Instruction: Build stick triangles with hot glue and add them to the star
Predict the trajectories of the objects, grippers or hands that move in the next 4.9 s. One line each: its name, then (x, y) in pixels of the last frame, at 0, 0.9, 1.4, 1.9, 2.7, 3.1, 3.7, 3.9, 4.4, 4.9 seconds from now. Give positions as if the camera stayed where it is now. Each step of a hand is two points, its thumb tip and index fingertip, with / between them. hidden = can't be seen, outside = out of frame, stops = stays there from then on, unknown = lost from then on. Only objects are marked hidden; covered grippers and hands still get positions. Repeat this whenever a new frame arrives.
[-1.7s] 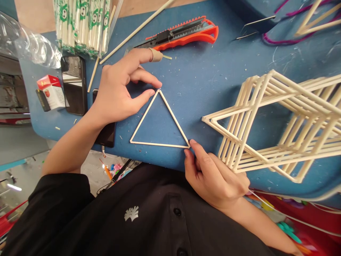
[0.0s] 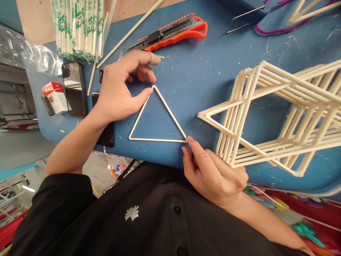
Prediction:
left hand: (155, 90)/(157, 64) (156, 90)/(160, 72) (161, 87)/(162, 65) (161, 87)/(162, 62) (166, 88)/(159, 56) (165, 89)/(160, 51) (164, 86)/(166, 53) (165, 86)/(163, 51) (171, 88)/(168, 47) (174, 91)/(170, 49)

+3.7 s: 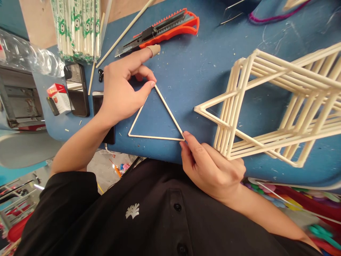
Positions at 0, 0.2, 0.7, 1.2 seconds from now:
left hand: (160, 83)/(160, 49) (161, 82)/(157, 48) (167, 83)/(162, 43) (170, 86)/(164, 45)

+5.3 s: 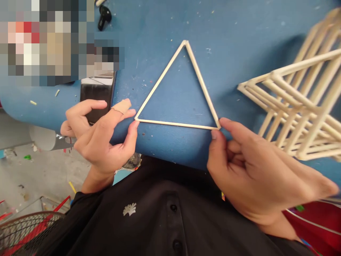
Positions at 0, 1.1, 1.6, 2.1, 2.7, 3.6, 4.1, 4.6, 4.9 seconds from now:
wooden stick triangle: (181, 97) (176, 103) (179, 98) (180, 99) (178, 95) (174, 94) stops
left hand: (131, 122)/(132, 103) (107, 103)/(99, 83) (110, 81)/(70, 29) (79, 115)/(66, 89) (77, 81)/(70, 33) (59, 121)/(62, 83) (69, 138)/(91, 112) (54, 119)/(78, 86) (43, 100)/(69, 59)

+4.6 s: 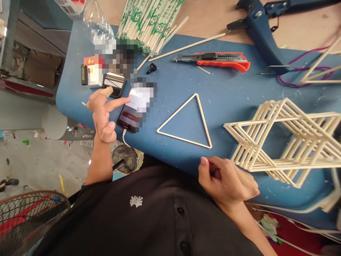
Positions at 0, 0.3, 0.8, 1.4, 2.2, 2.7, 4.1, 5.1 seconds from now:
wooden stick triangle: (189, 124) (189, 124) (189, 124) (189, 124) (189, 124) (189, 124) (189, 124) (275, 161)
left hand: (114, 121)/(122, 99) (118, 112)/(127, 86) (125, 117)/(135, 95) (127, 128)/(138, 108) (189, 145)/(199, 139) (177, 130)/(187, 125) (182, 138)/(199, 143) (155, 184)/(153, 176)
right hand: (205, 156)/(207, 161) (205, 156)/(207, 162) (205, 156)/(208, 161) (205, 157)/(207, 162) (212, 179)/(213, 185) (248, 172)/(254, 171) (232, 176)/(233, 176) outside

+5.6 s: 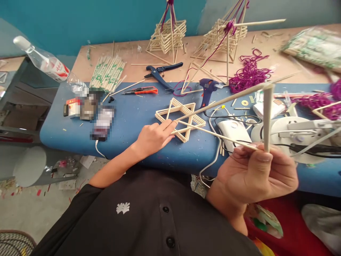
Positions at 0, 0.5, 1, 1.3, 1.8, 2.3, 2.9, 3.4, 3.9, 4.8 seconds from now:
wooden stick triangle: (237, 117) (177, 126) (156, 127) (159, 128) (158, 124) (159, 120) (161, 119) (160, 119) stops
stacked wooden stick star: (180, 119) (128, 80) (119, 73) stops
blue hot glue gun: (208, 90) (208, 90) (208, 90) (208, 90) (208, 90) (208, 90) (208, 90) (208, 90) (224, 90) (181, 111)
left hand: (173, 134)/(174, 125) (127, 98)/(126, 95) (122, 87)/(117, 76) (137, 124)/(137, 120) (145, 137)/(144, 134) (141, 130)/(142, 126) (140, 128)/(145, 125) (151, 138)/(154, 128) (141, 133)/(149, 131) (155, 139)/(155, 121)
right hand: (257, 147)/(255, 147) (205, 133)/(207, 133) (176, 125)/(178, 125) (181, 126)/(181, 125) (178, 132)/(174, 130) (180, 130)/(176, 130) (179, 131)/(175, 132) (199, 101)/(219, 92) (214, 90)/(215, 93) (175, 118)/(180, 116)

